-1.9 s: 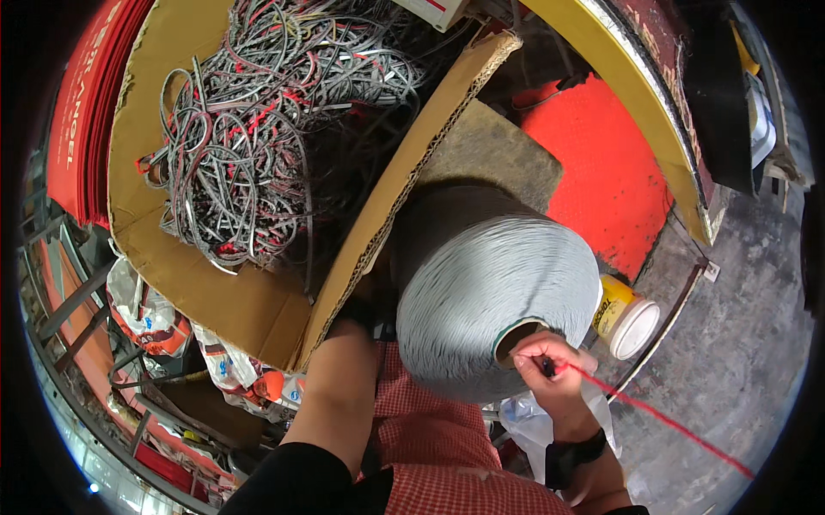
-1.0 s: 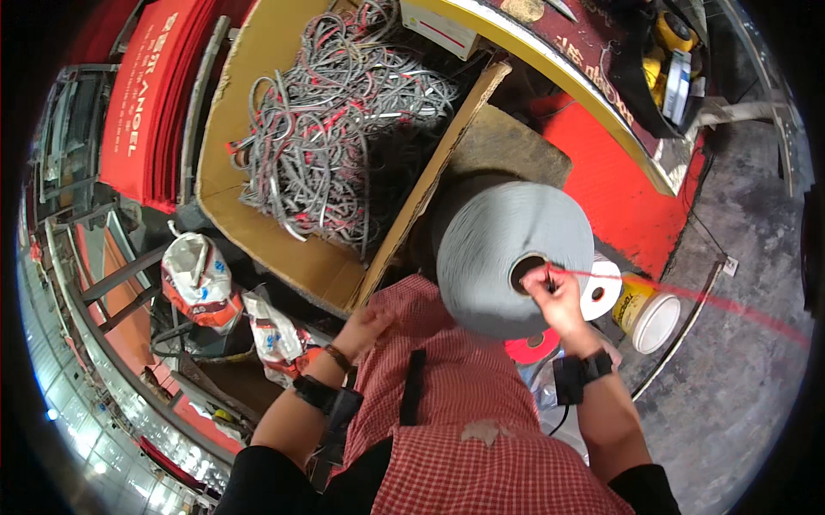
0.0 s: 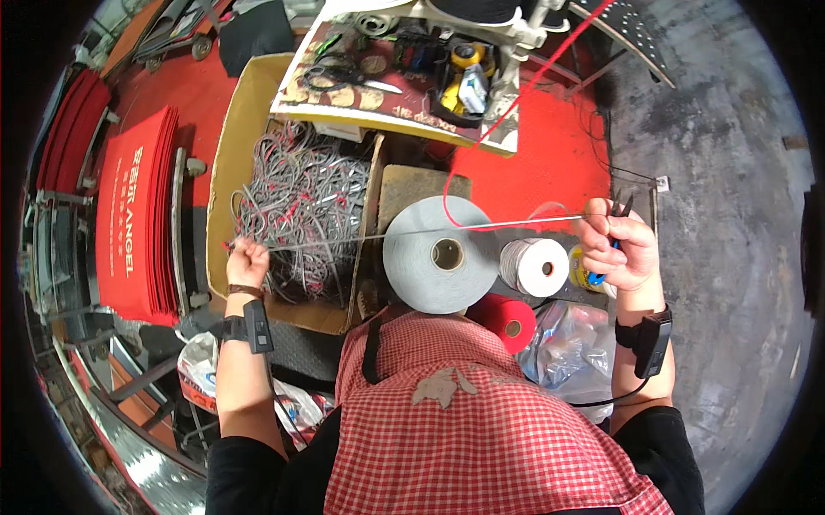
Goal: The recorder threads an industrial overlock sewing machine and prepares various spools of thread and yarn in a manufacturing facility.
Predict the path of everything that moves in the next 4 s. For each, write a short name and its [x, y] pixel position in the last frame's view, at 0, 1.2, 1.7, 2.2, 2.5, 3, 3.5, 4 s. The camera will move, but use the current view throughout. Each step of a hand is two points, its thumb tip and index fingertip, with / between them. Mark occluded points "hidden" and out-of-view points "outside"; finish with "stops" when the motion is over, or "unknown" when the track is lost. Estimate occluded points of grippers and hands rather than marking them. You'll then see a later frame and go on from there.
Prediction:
blue-handled thread snips: [610, 238] [587, 281] [525, 284] [597, 235] [611, 241] [563, 284] [534, 374] [596, 285]
red yarn strand: [454, 174] [486, 166] [489, 173] [483, 181] [551, 139] [539, 167] [503, 155] [546, 183]
grey yarn strand: [412, 233] [354, 239] [436, 276] [472, 260] [499, 270] [465, 232] [489, 236] [492, 294]
left hand: [241, 234]/[243, 240] [235, 230]/[234, 233] [416, 287]/[432, 255] [427, 271]/[451, 276] [480, 268]/[497, 236] [472, 211]/[476, 206] [463, 227]/[456, 228] [470, 302]/[461, 303]
right hand: [612, 217]/[605, 231] [581, 255]/[568, 278] [477, 292]/[475, 310] [523, 252]/[513, 211] [530, 273]/[523, 233] [517, 275]/[496, 228] [505, 341]/[496, 320] [521, 285]/[522, 279]

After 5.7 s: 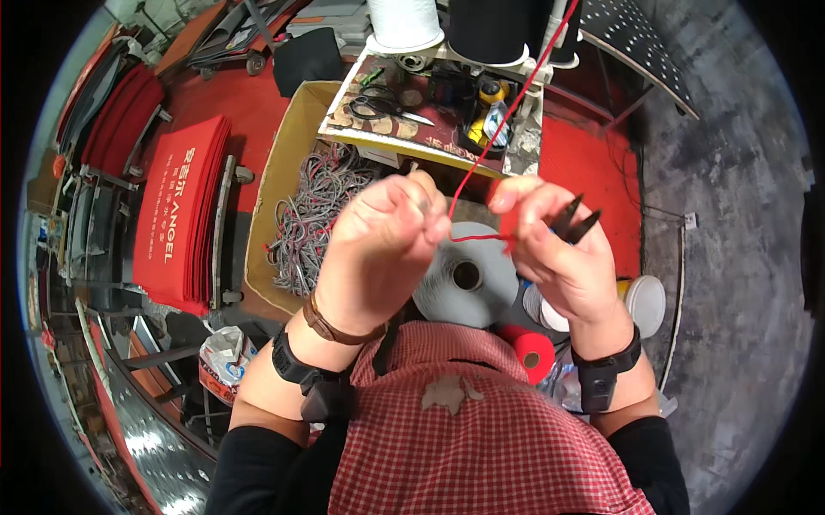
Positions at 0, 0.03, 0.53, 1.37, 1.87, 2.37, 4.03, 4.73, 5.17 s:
red yarn strand: [474, 167] [474, 163] [533, 146] hidden hidden hidden hidden hidden hidden
grey yarn strand: [432, 216] [430, 218] [363, 271] hidden hidden hidden hidden hidden hidden
platform cart with red mats: [178, 212] [178, 212] [178, 212] [178, 212] [178, 212] [178, 212] [168, 227] [174, 214] [175, 201]
left hand: [419, 217]/[430, 224] [418, 219]/[432, 227] [365, 295]/[376, 236] [203, 363]/[209, 348] [169, 265]/[170, 260] [197, 186]/[204, 196] [165, 109]/[171, 113] [158, 103]/[164, 106] [162, 82]/[168, 82]
right hand: [526, 223]/[521, 229] [548, 224]/[538, 236] [529, 246]/[531, 236] [289, 225]/[299, 229] [285, 191]/[296, 192] [277, 29]/[281, 28] [90, 191]/[91, 194] [89, 193]/[91, 191] [92, 183]/[92, 182]

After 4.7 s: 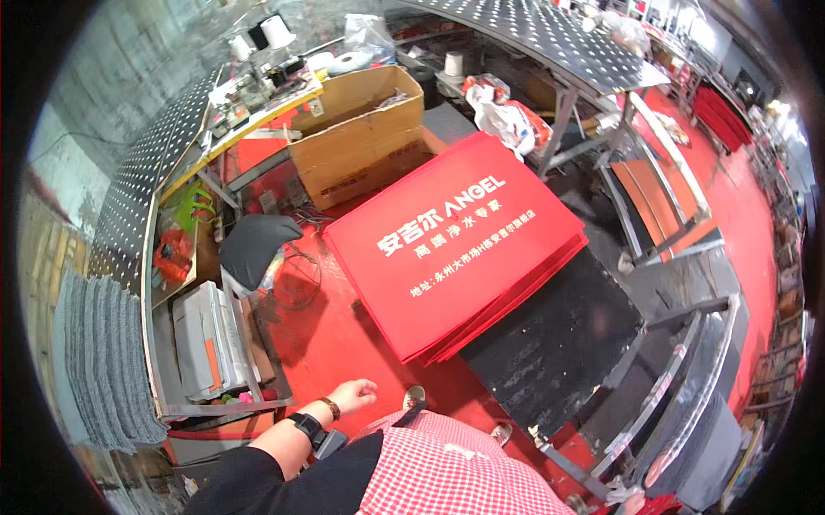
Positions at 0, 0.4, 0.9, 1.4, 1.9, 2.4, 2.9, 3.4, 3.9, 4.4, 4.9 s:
platform cart with red mats: [490, 277] [469, 266] [441, 242] [409, 194] stops
black padded stool: [258, 248] [258, 248] [258, 248] [258, 248] [262, 255] [270, 229] [273, 208] [273, 234] [295, 269] hidden hidden
left hand: [371, 398]/[370, 388] [326, 407]/[323, 398] [252, 376]/[253, 370] [206, 339]/[207, 334] [181, 374]/[191, 371] [193, 372]/[201, 368] [157, 263]/[165, 266] [182, 165]/[186, 157] [197, 157]/[192, 151] [198, 155]/[190, 148] [219, 219]/[220, 216]
right hand: [646, 473]/[640, 479] [629, 464]/[628, 471] [567, 431]/[575, 436] [401, 249]/[403, 257] [304, 281]/[303, 281] [290, 225]/[294, 228] [303, 209]/[306, 213] [302, 230]/[308, 237] [301, 271]/[311, 284] [337, 302]/[344, 305] [338, 224]/[338, 230]

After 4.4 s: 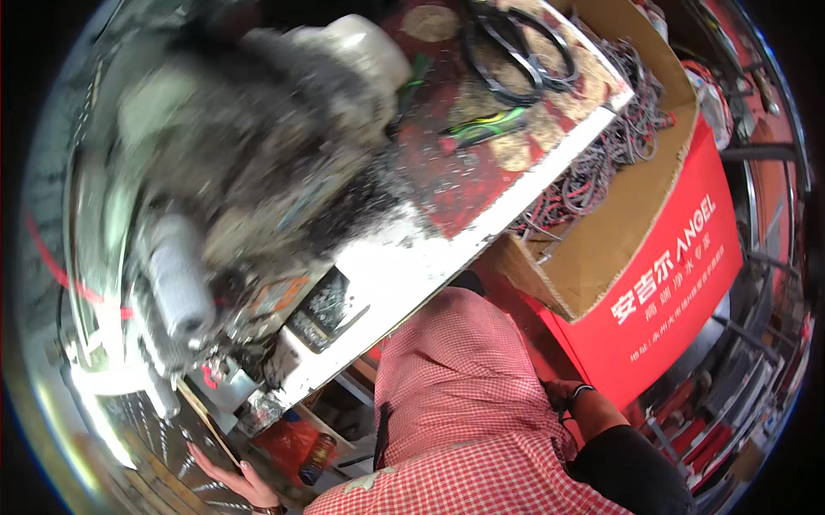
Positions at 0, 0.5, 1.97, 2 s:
left hand: [239, 461]/[192, 448] [371, 444]/[359, 435] [380, 408]/[378, 404] [372, 411]/[367, 407]
right hand: [554, 389]/[556, 384] [543, 307]/[536, 307] [422, 371]/[434, 359] [414, 380]/[426, 365]

